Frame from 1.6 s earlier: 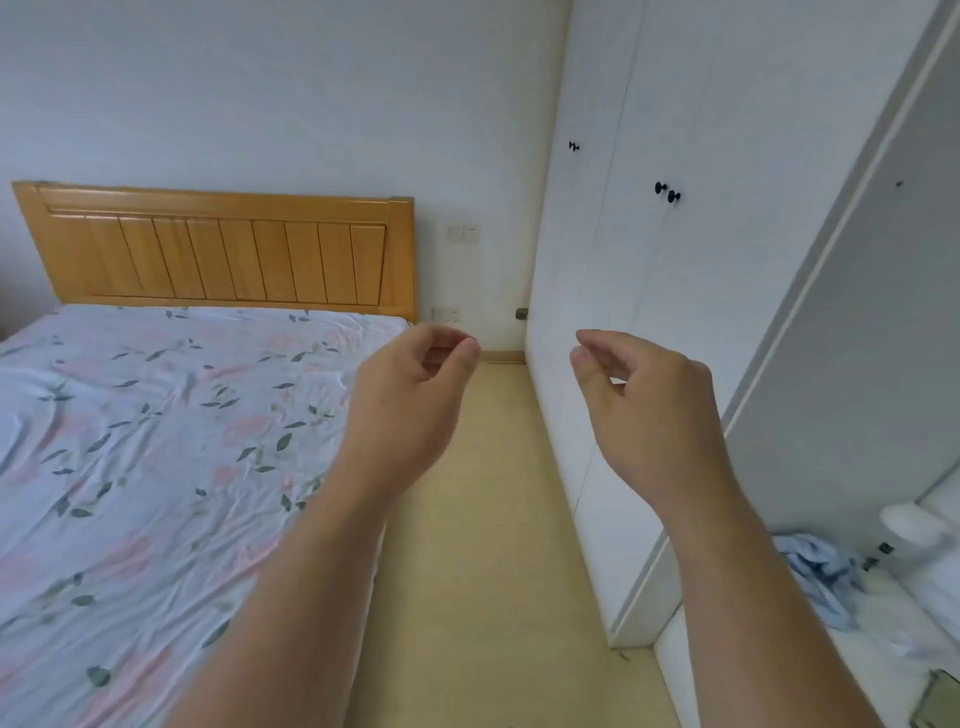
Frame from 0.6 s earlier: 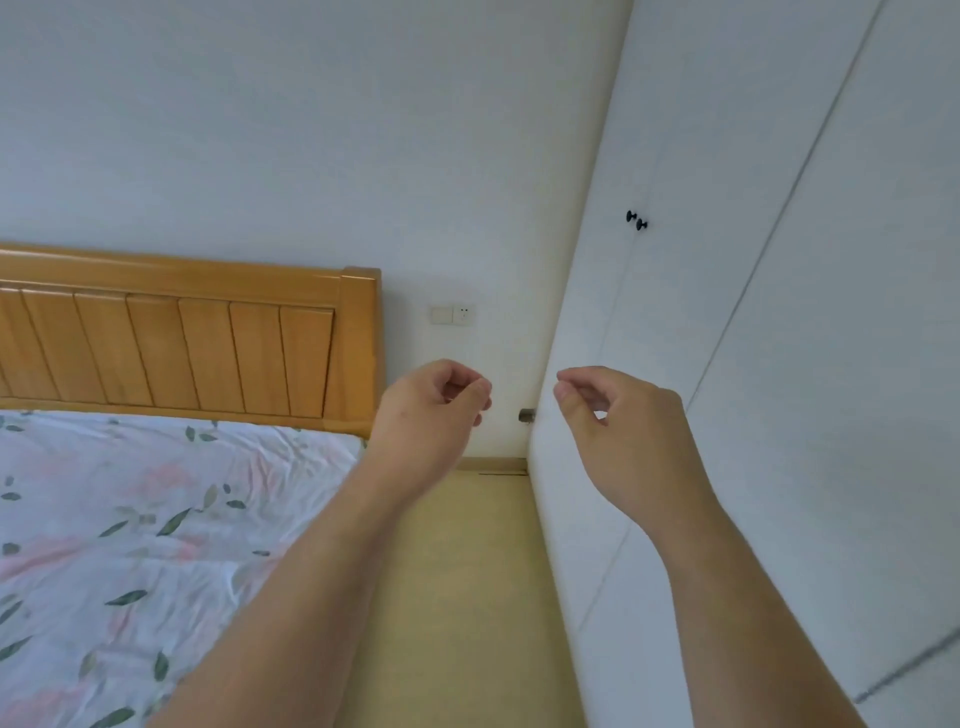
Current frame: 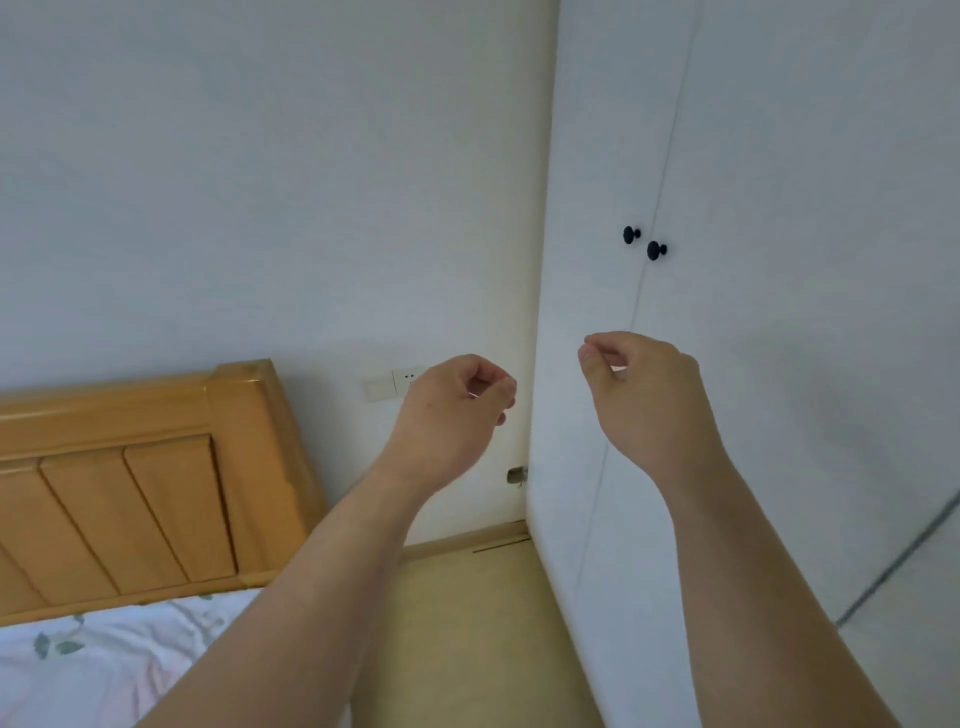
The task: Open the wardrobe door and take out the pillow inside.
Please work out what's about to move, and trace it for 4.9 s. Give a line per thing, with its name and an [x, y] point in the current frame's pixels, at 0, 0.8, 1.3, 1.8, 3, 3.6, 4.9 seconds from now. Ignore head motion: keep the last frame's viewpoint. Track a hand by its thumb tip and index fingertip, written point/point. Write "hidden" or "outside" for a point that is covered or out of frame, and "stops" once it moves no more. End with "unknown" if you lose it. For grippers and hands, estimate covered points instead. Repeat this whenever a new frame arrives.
white wardrobe door with black knob: [597, 255] [597, 255] [589, 214] [533, 198] [442, 180] [432, 172] [432, 172]
left hand: [505, 378]/[515, 388] [621, 234]/[622, 222] [581, 243]/[590, 230] [481, 222]/[494, 228] [377, 227]/[377, 222] [366, 233]/[372, 213] [568, 264]/[581, 260]
right hand: [590, 343]/[582, 341] [618, 244]/[632, 245] [591, 250]/[621, 251] [488, 225]/[486, 248] [380, 201]/[376, 218] [393, 212]/[406, 204] [609, 239]/[621, 242]

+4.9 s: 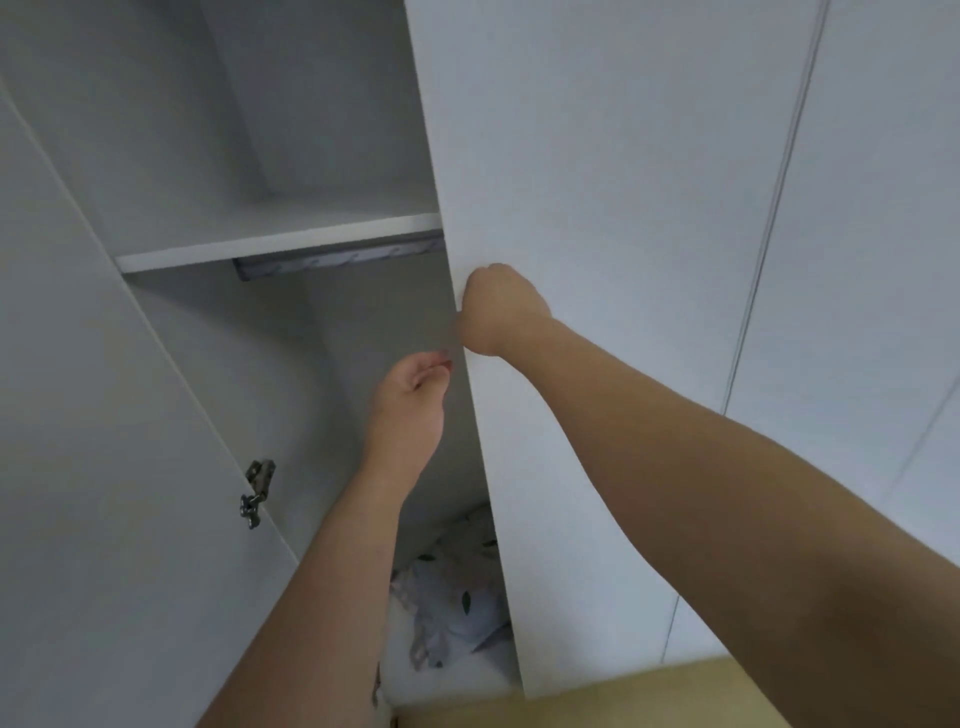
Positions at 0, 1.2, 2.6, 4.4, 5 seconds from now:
white wardrobe door with black knob: [615, 285] outside [674, 618] stops
white floral pillow: [453, 593] [453, 593] [453, 593] [470, 583] [428, 655]
left hand: [440, 372]/[451, 356] outside [472, 615]/[469, 608] [436, 628]/[419, 619] [398, 692]/[393, 607]
right hand: [471, 313]/[474, 310] outside [509, 602]/[511, 610] [480, 596]/[479, 597] [477, 631]/[464, 649]

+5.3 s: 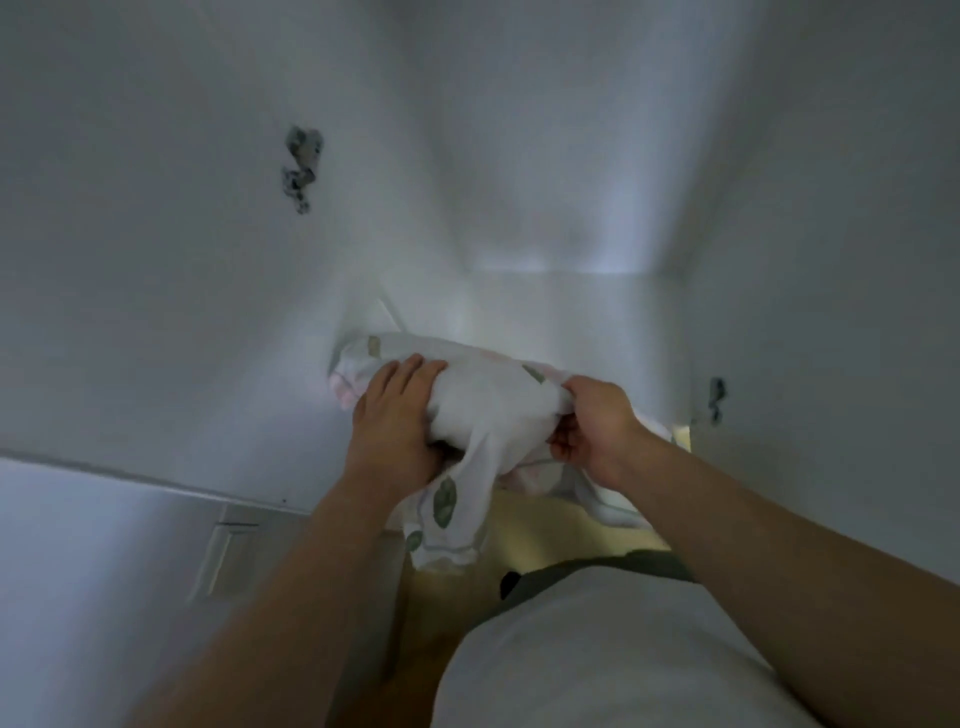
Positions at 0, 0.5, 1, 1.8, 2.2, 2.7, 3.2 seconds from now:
white wardrobe door with black knob: [142, 285] [142, 285] [142, 285] [142, 199] [332, 20] outside outside
white floral pillow: [487, 420] [523, 487] [416, 560] [447, 632] [555, 541] [645, 413] [664, 400]
left hand: [454, 445]/[432, 370] [491, 444]/[493, 415] [314, 467]/[266, 405] [203, 372]/[213, 460] [566, 167]/[491, 255] [583, 101]/[561, 116] [575, 108]/[580, 70]
right hand: [559, 390]/[542, 396] [544, 451]/[563, 342] [488, 494]/[456, 478] [530, 551]/[516, 546] [615, 471]/[619, 468] [729, 367]/[754, 360] [764, 342]/[778, 335]

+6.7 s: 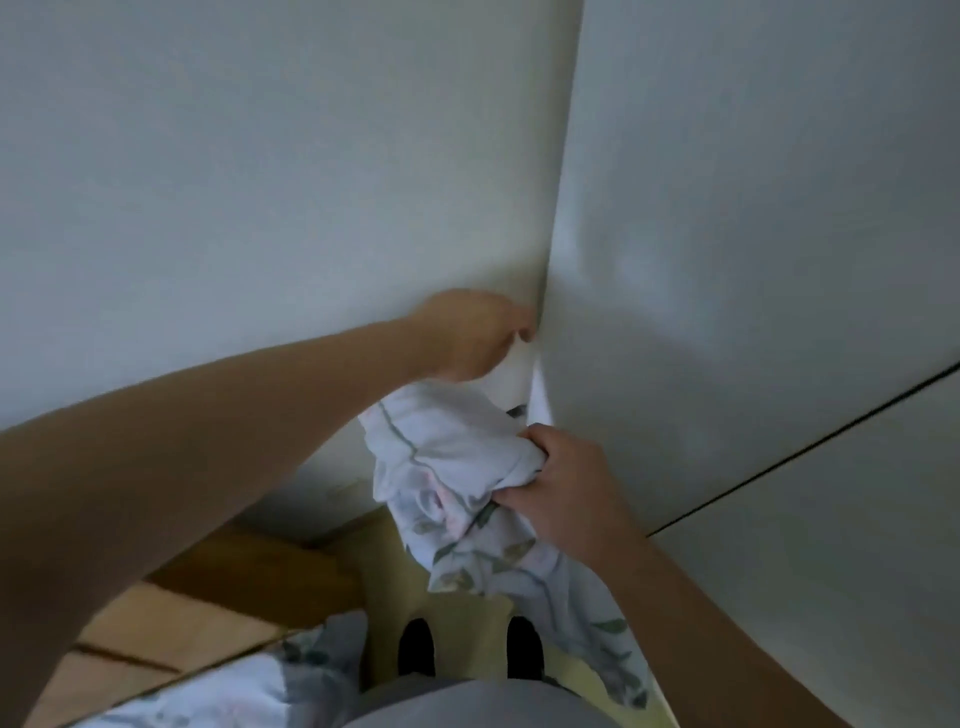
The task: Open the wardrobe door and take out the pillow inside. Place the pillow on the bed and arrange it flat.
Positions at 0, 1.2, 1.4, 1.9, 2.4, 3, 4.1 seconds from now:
white floral pillow: [473, 510] outside outside outside outside outside outside
right hand: [490, 487]/[513, 472] outside unknown

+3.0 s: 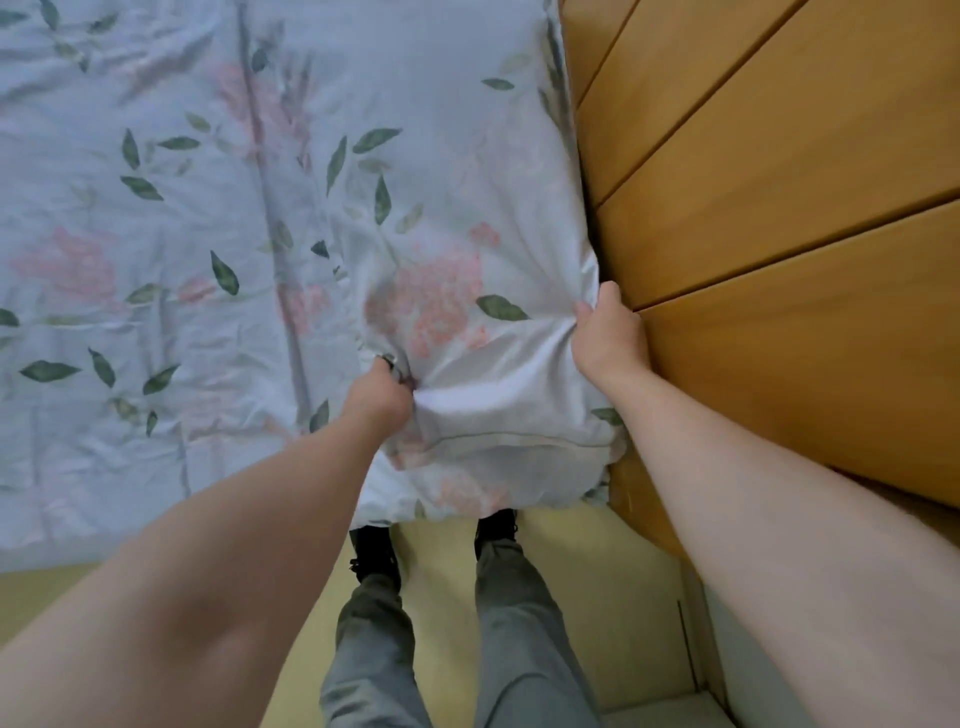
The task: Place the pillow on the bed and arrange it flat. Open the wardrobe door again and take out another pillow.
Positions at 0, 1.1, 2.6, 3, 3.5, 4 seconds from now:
white floral pillow: [458, 240] [472, 342] stops
left hand: [405, 382]/[386, 376] [353, 517]/[358, 473] unknown
right hand: [587, 297]/[592, 313] [437, 444]/[461, 515] unknown

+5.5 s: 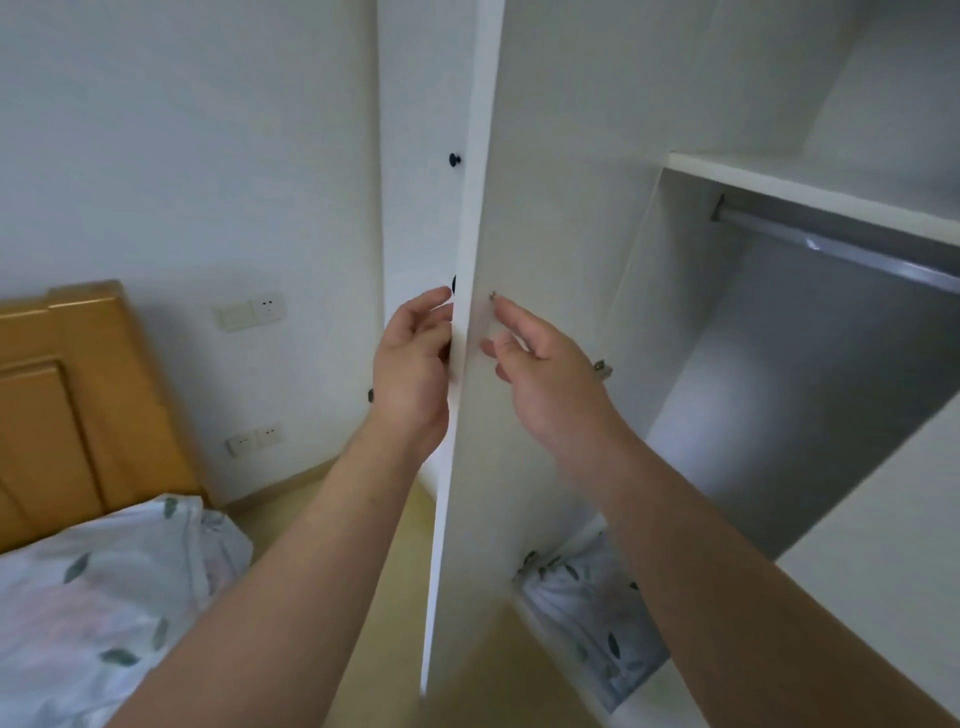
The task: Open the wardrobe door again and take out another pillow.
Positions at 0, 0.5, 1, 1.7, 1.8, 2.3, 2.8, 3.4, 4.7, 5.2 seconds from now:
white wardrobe door with black knob: [555, 255] [520, 260] stops
white wardrobe door with black knob: [893, 563] [893, 563] [893, 563] outside outside outside outside hidden outside outside
left hand: [451, 337]/[450, 300] [415, 347]/[406, 318] [741, 372]/[752, 357] [953, 365]/outside outside outside unknown
right hand: [497, 329]/[492, 290] [501, 314]/[501, 284] [907, 402]/[928, 389] outside outside outside unknown

